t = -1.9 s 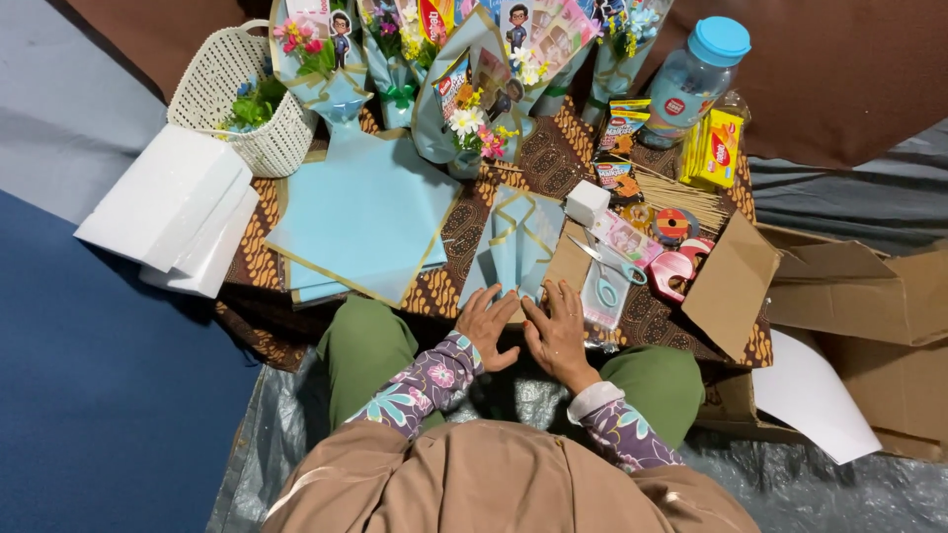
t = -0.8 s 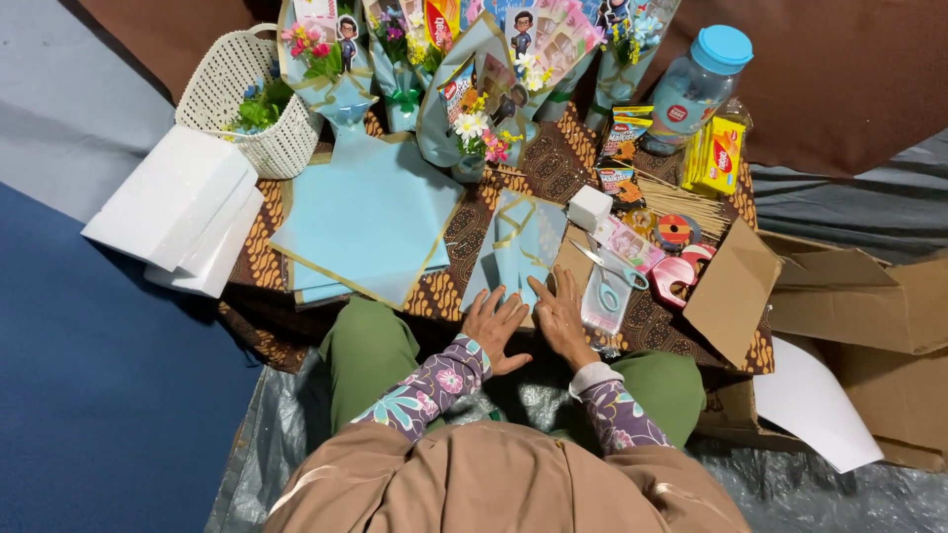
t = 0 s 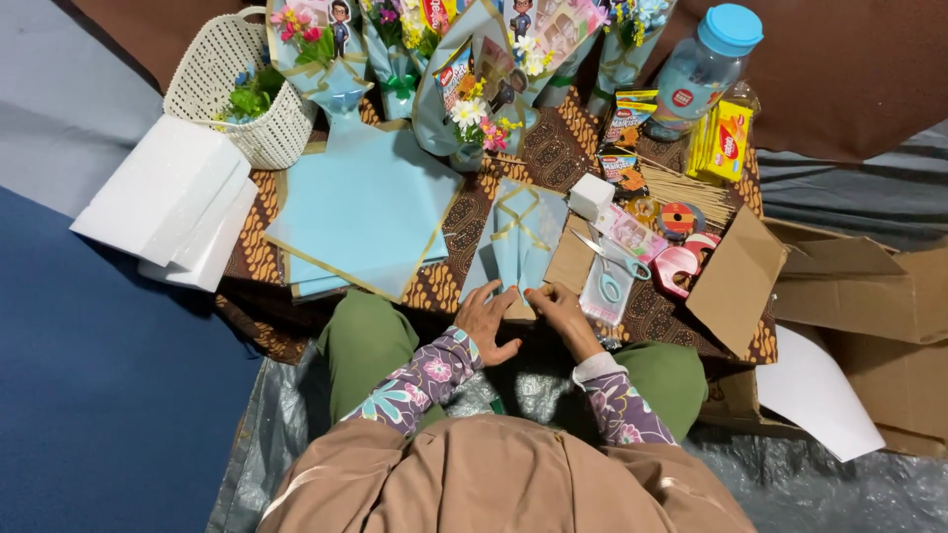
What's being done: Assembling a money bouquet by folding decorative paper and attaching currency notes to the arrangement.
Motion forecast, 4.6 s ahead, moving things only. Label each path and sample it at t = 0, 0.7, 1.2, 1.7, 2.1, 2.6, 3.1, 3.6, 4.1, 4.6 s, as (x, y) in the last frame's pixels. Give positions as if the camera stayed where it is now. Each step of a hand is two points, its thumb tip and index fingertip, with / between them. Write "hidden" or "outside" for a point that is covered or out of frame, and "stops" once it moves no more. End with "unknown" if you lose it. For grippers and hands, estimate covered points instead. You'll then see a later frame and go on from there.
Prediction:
folded blue wrapping paper with gold border: (523, 240) (522, 236) (521, 236) (519, 237) (528, 237) (528, 266) (532, 243) (525, 219) (512, 217) (513, 219)
left hand: (518, 341)/(518, 294) (514, 324)/(513, 285) (510, 291)/(497, 267) (512, 295)/(488, 291) (510, 310)/(496, 284) (490, 306)/(497, 269) (501, 304)/(503, 269) (522, 297)/(512, 267) (515, 291)/(499, 268) (516, 292)/(497, 273)
right hand: (529, 296)/(537, 301) (525, 290)/(536, 301) (522, 292)/(534, 302) (520, 294)/(526, 302) (523, 314)/(528, 290) (520, 306)/(527, 287) (524, 313)/(530, 275) (527, 297)/(531, 277) (519, 290)/(536, 275) (515, 293)/(528, 293)

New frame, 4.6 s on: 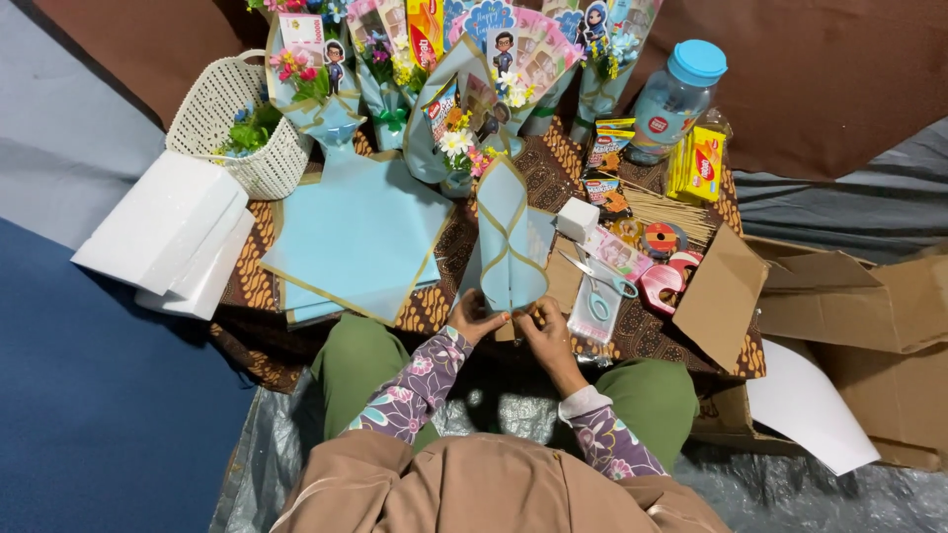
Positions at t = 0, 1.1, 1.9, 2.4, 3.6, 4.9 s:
folded blue wrapping paper with gold border: (508, 244) (530, 277) (362, 233) stops
small brown cardboard block: (507, 330) (513, 341) (573, 307) (521, 277) (492, 269) (492, 269)
white foam cube: (576, 219) (576, 219) (576, 219) (576, 219) (567, 206) (538, 223)
left hand: (512, 314)/(494, 296) (519, 319)/(495, 327) (347, 264)/(331, 270) (350, 252)/(303, 229) (476, 374)/(474, 337) unknown
right hand: (512, 315)/(525, 315) (509, 340)/(535, 317) (581, 307)/(592, 306) (522, 275)/(540, 279) (562, 212)/(592, 187) (684, 285)/(725, 263)

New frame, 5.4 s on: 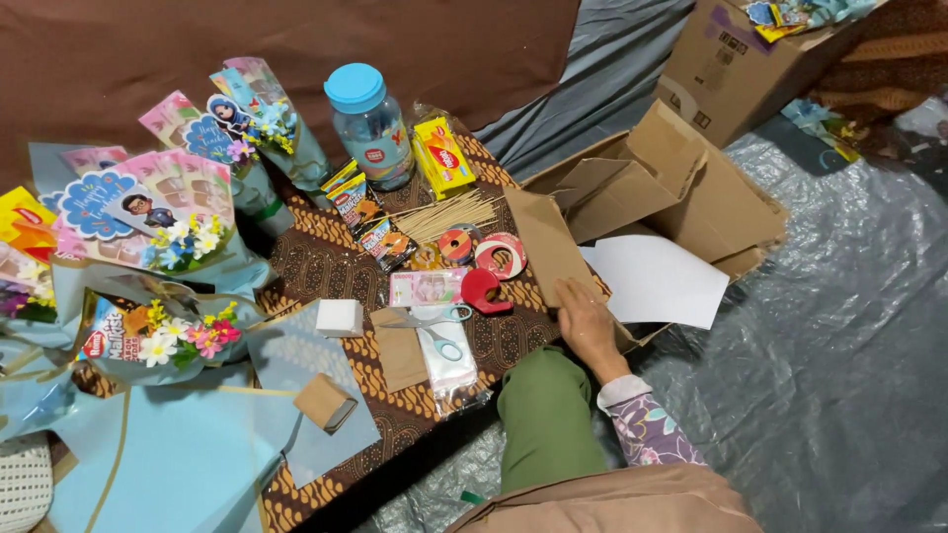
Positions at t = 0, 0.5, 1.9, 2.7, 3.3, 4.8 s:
flat brown cardboard sheet: (551, 247) (617, 261) hidden hidden hidden hidden
red tape dispenser: (484, 292) (484, 292) (480, 261) (465, 283) (448, 307) (448, 307)
pink banknote in clear sleeve: (428, 287) (428, 287) (428, 287) (411, 276) (412, 365) (379, 362)
right hand: (564, 308)/(557, 283) (650, 296)/(649, 288) (432, 300)/(446, 271) (435, 285)/(439, 279) (420, 336)/(418, 330) (438, 327)/(435, 306)

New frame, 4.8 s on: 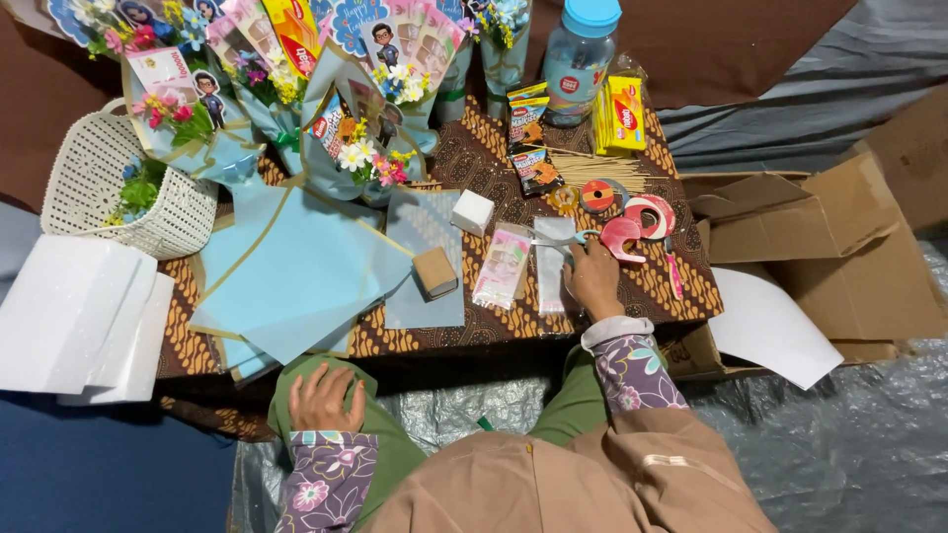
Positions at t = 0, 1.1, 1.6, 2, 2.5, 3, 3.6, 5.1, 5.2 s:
left hand: (356, 383)/(350, 373) (497, 318)/(496, 305) (505, 304)/(502, 300) (516, 305)/(516, 303) (495, 311)/(489, 312) (508, 305)/(504, 303) (486, 295)/(478, 292) (548, 312)/(542, 307) (548, 307)/(541, 304)
right hand: (568, 264)/(574, 245) (558, 315)/(559, 309) (561, 317)/(559, 312) (529, 326)/(518, 307) (528, 317)/(526, 310) (531, 320)/(533, 319) (648, 279)/(650, 272) (586, 312)/(586, 305) (581, 315)/(582, 309)

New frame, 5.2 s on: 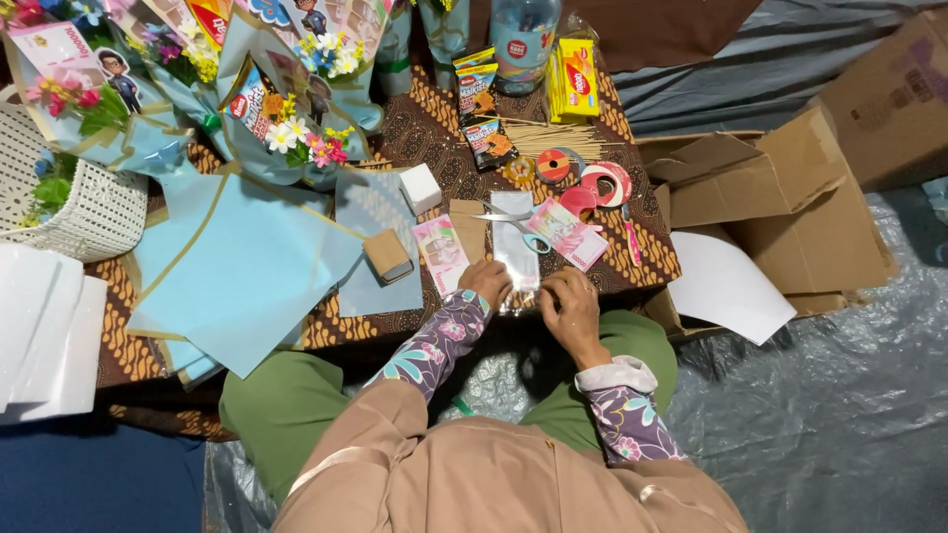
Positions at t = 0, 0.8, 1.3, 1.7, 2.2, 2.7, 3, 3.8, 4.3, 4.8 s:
loose pink banknote: (567, 234) (567, 234) (567, 234) (567, 234) (567, 234) (567, 234) (563, 237) (531, 250) (518, 260) (547, 258)
clear plastic sleeve: hidden (514, 258) (513, 260) (555, 278) (539, 289) (505, 289) (477, 299) (465, 292) (466, 290) (465, 278)
left hand: (510, 287)/(503, 284) (506, 268)/(492, 251) (509, 278)/(500, 270) (500, 263)/(492, 263) (529, 307)/(529, 312) (493, 274)/(493, 272) (480, 275)/(479, 278) (459, 270)/(457, 278) (458, 271)/(456, 277) (451, 260)/(449, 265)
right hand: (541, 293)/(542, 288) (525, 283)/(526, 278) (515, 305)/(518, 300) (611, 291)/(606, 281) (567, 297)/(566, 284) (581, 275)/(581, 267) (595, 280)/(603, 241) (562, 279)/(556, 270) (546, 276)/(562, 264) (576, 282)/(578, 274)

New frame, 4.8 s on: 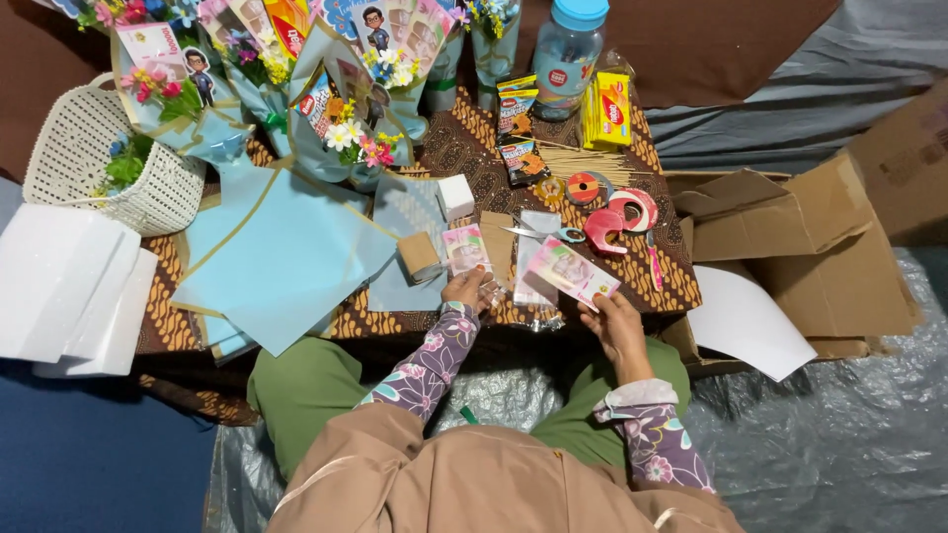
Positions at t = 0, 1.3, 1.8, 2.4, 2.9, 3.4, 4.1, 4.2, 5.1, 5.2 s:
loose pink banknote: (573, 272) (546, 290) (539, 292) (522, 295) (526, 302) (524, 302) (529, 280) (531, 263) (490, 204) (481, 201)
clear plastic sleeve: (490, 287) (498, 289) (501, 286) (505, 289) (510, 295) (517, 300) (511, 259) (510, 239) (470, 192) (470, 196)
left hand: (479, 268)/(477, 274) (491, 274)/(487, 274) (498, 283)/(492, 282) (496, 283)/(491, 289) (500, 285)/(493, 288) (514, 301)/(504, 304) (493, 238)/(489, 237) (488, 226)/(485, 220) (456, 172)/(457, 171) (458, 179)/(458, 176)
right hand: (600, 298)/(601, 291) (578, 306)/(578, 302) (568, 307)/(569, 304) (545, 321)/(548, 321) (542, 318)/(545, 328) (531, 315)/(539, 322) (544, 287)/(548, 286) (546, 270)/(549, 270) (510, 227)/(513, 224) (499, 222)/(502, 225)

